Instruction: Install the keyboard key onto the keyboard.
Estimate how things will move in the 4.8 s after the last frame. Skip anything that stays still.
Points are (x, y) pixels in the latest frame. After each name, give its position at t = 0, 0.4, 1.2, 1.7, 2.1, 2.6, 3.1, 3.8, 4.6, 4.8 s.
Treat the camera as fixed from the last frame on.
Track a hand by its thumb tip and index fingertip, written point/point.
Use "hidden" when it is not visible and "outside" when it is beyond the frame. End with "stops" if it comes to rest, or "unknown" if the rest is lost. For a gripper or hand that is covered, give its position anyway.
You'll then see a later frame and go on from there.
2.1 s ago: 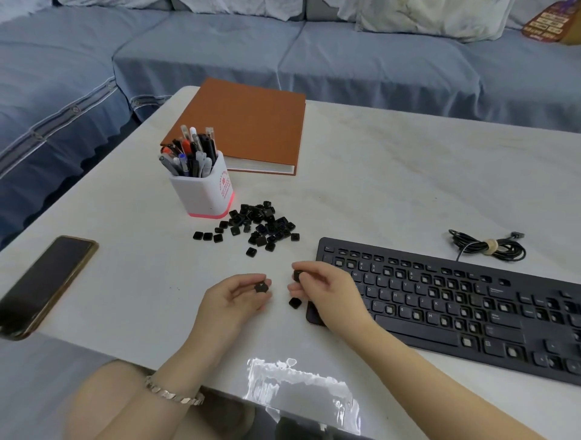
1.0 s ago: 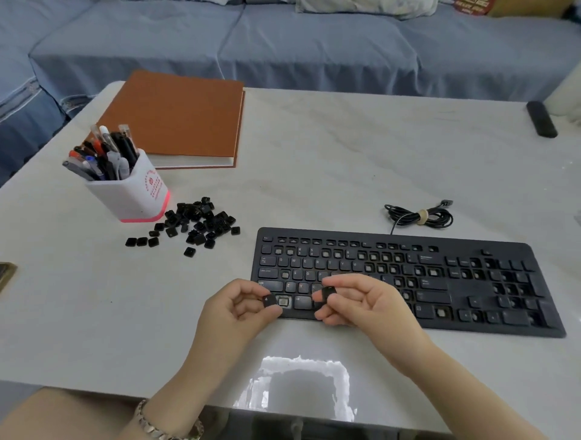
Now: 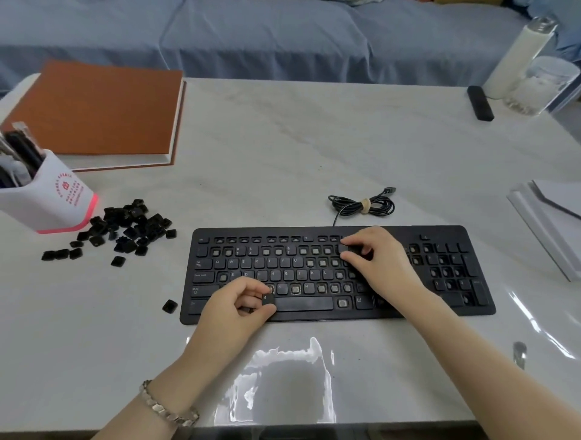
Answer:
black keycap: (344, 248) (341, 248) (469, 246) (461, 250) (388, 251) (341, 246) (341, 248) (331, 253) (311, 262) (310, 262)
black keycap: (268, 298) (269, 298) (331, 287) (341, 288) (328, 285) (311, 281) (309, 282) (297, 282) (282, 278) (282, 279)
left hand: (273, 306)/(272, 293) (274, 305)/(272, 293) (336, 293)/(337, 279) (345, 296)/(348, 283) (330, 293)/(332, 281) (317, 286)/(316, 275) (316, 287)/(314, 275) (303, 287)/(300, 276) (289, 285)/(286, 273) (290, 286)/(286, 273)
right hand: (341, 250)/(338, 239) (339, 249)/(333, 239) (464, 255)/(463, 243) (450, 259)/(454, 239) (373, 257)/(379, 245) (330, 246)/(343, 242) (330, 246)/(341, 240) (326, 257)/(323, 243) (304, 260)/(300, 247) (303, 259)/(299, 246)

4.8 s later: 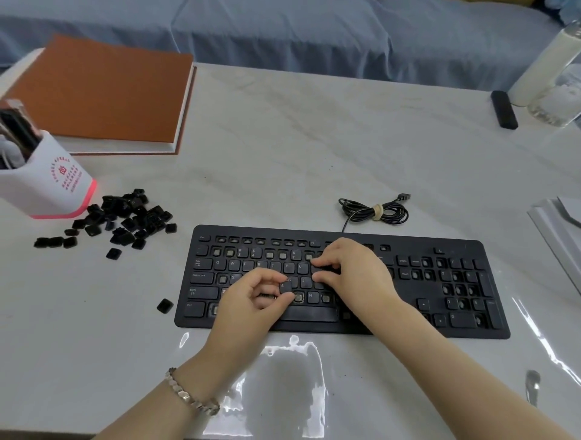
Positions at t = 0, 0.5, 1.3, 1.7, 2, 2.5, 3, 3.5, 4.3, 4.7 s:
black keycap: (285, 287) (287, 286) (420, 316) (475, 291) (468, 285) (447, 288) stops
left hand: (293, 294)/(290, 281) (291, 296)/(289, 279) (380, 312)/(379, 272) (353, 293)/(342, 264) (350, 293)/(341, 263) stops
right hand: (309, 265)/(305, 251) (315, 282)/(311, 272) (420, 316)/(423, 302) (468, 296)/(469, 281) (462, 290)/(460, 276) (448, 290)/(443, 277) (453, 295)/(449, 282) (451, 289)/(444, 277) (454, 297)/(448, 286) (453, 296)/(451, 280)

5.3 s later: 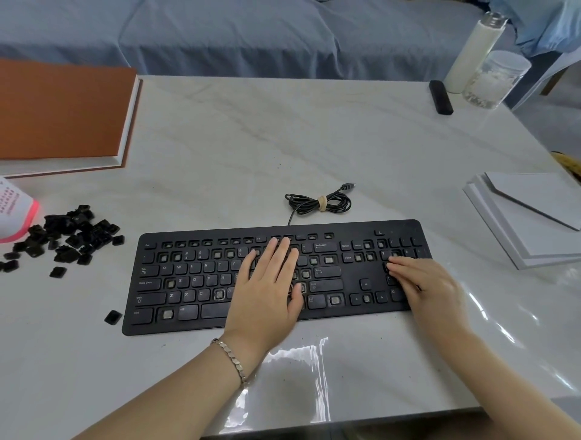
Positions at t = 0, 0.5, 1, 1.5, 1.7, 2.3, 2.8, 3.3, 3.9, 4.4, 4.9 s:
black keycap: (113, 318) (113, 318) (113, 318) (107, 319) (110, 317) (124, 306) (235, 303) (271, 245) (268, 249) (267, 250) hidden
left hand: (295, 282)/(289, 256) (295, 282)/(290, 256) (224, 297)/(238, 267) (119, 318)/(127, 311) (103, 316)/(111, 312) (121, 309)/(150, 296) (174, 290)/(184, 279) (179, 282)/(181, 258) stops
right hand: (399, 271)/(390, 263) (391, 284)/(389, 269) (317, 284)/(309, 276) (198, 288)/(187, 284) (188, 299)/(174, 293) (131, 310)/(128, 271) (236, 313)/(231, 304) (269, 250)/(270, 240) (267, 256)/(268, 244) (264, 254)/(265, 245) (285, 267)/(281, 244)

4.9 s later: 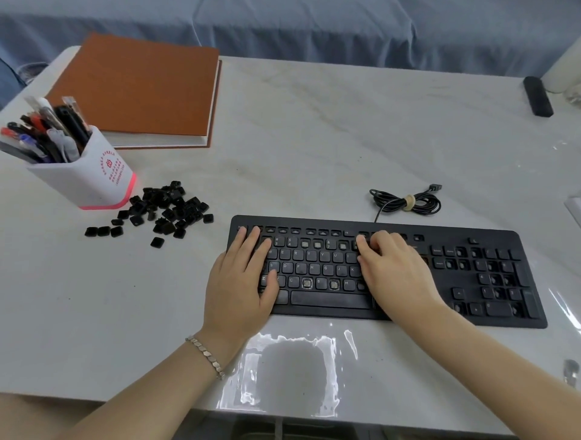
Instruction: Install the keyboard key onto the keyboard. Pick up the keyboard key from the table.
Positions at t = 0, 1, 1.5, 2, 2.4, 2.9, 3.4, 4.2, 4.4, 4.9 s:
handful of black keycaps: hidden hidden (141, 246) (136, 256) (136, 259) (154, 278) (235, 262) (307, 278) (322, 282) (357, 290)
black keycap: hidden hidden hidden hidden (200, 248) (212, 225) (280, 252) (342, 269) (369, 277) (491, 277)
black keycap: hidden hidden hidden hidden hidden (212, 239) (294, 268) hidden hidden hidden
left hand: (271, 267)/(268, 243) (179, 239)/(172, 216) (149, 241)/(152, 238) (140, 245)/(146, 237) (121, 246)/(148, 233) (162, 259)/(173, 245) (275, 254)/(284, 242) (338, 269)/(343, 276) (349, 277)/(360, 280) (357, 287)/(378, 278)
right hand: (368, 264)/(369, 241) (215, 241)/(205, 233) (181, 221)/(173, 208) (197, 235)/(192, 231) (193, 247)/(190, 241) (211, 231)/(206, 225) (282, 251)/(261, 257) (340, 268)/(335, 260) (366, 270)/(358, 267) (475, 274)/(481, 266)

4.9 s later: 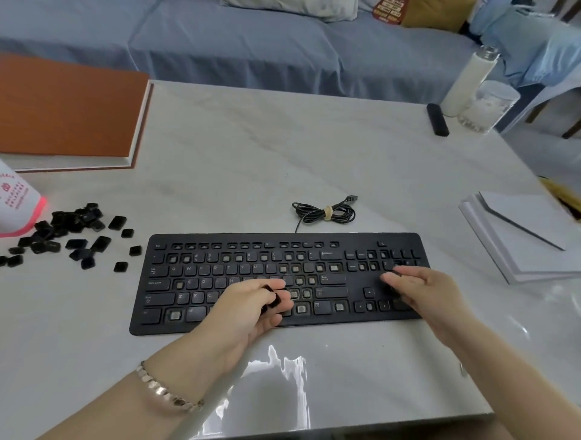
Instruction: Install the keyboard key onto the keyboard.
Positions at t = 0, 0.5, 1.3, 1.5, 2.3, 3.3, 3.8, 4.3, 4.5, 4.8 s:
black keycap: (392, 274) (399, 248) (389, 250) (388, 251) (383, 251) (390, 250) (385, 253) hidden hidden hidden
left hand: (271, 295)/(289, 284) (281, 287)/(294, 280) (279, 288)/(290, 285) (277, 290)/(291, 286) (278, 286)/(297, 283) (287, 259)/(281, 264) (286, 260)/(286, 253) stops
right hand: (379, 273)/(386, 265) (392, 241)/(392, 240) (382, 252)/(381, 243) (382, 255)/(380, 244) (383, 258)/(380, 249) (385, 254)/(382, 246) (381, 255)/(378, 246) (384, 259)/(381, 250) (385, 263)/(381, 248) (364, 279)/(355, 254)

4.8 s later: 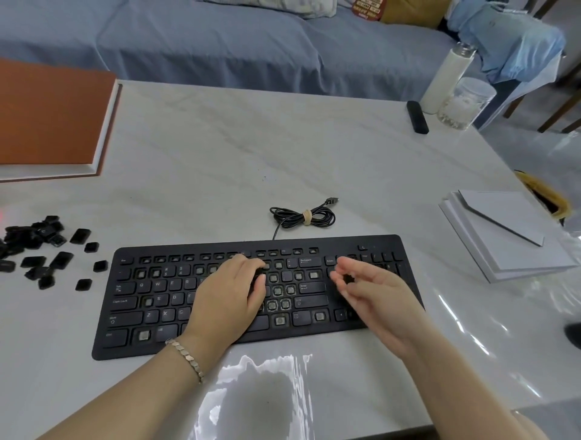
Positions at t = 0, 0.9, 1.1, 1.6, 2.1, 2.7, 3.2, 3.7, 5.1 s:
handful of black keycaps: hidden hidden hidden (200, 293) (57, 318) (47, 319) (63, 310) (72, 310) hidden
black keycap: (349, 279) (330, 274) (329, 278) (279, 299) (172, 307) (150, 290) (151, 298) (150, 298) hidden
left hand: (262, 273)/(261, 266) (261, 272)/(261, 269) (260, 273)/(260, 270) (208, 280)/(217, 281) (73, 310)/(78, 298) (64, 314)/(62, 306) (77, 312)/(60, 305) (89, 314)/(66, 305) (158, 342)/(153, 316)
right hand: (343, 287)/(332, 262) (326, 283)/(316, 258) (327, 286)/(318, 265) (272, 308)/(269, 289) (165, 312)/(163, 306) (142, 292)/(143, 278) (143, 300)/(143, 287) (147, 301)/(143, 292) (144, 322)/(136, 303)

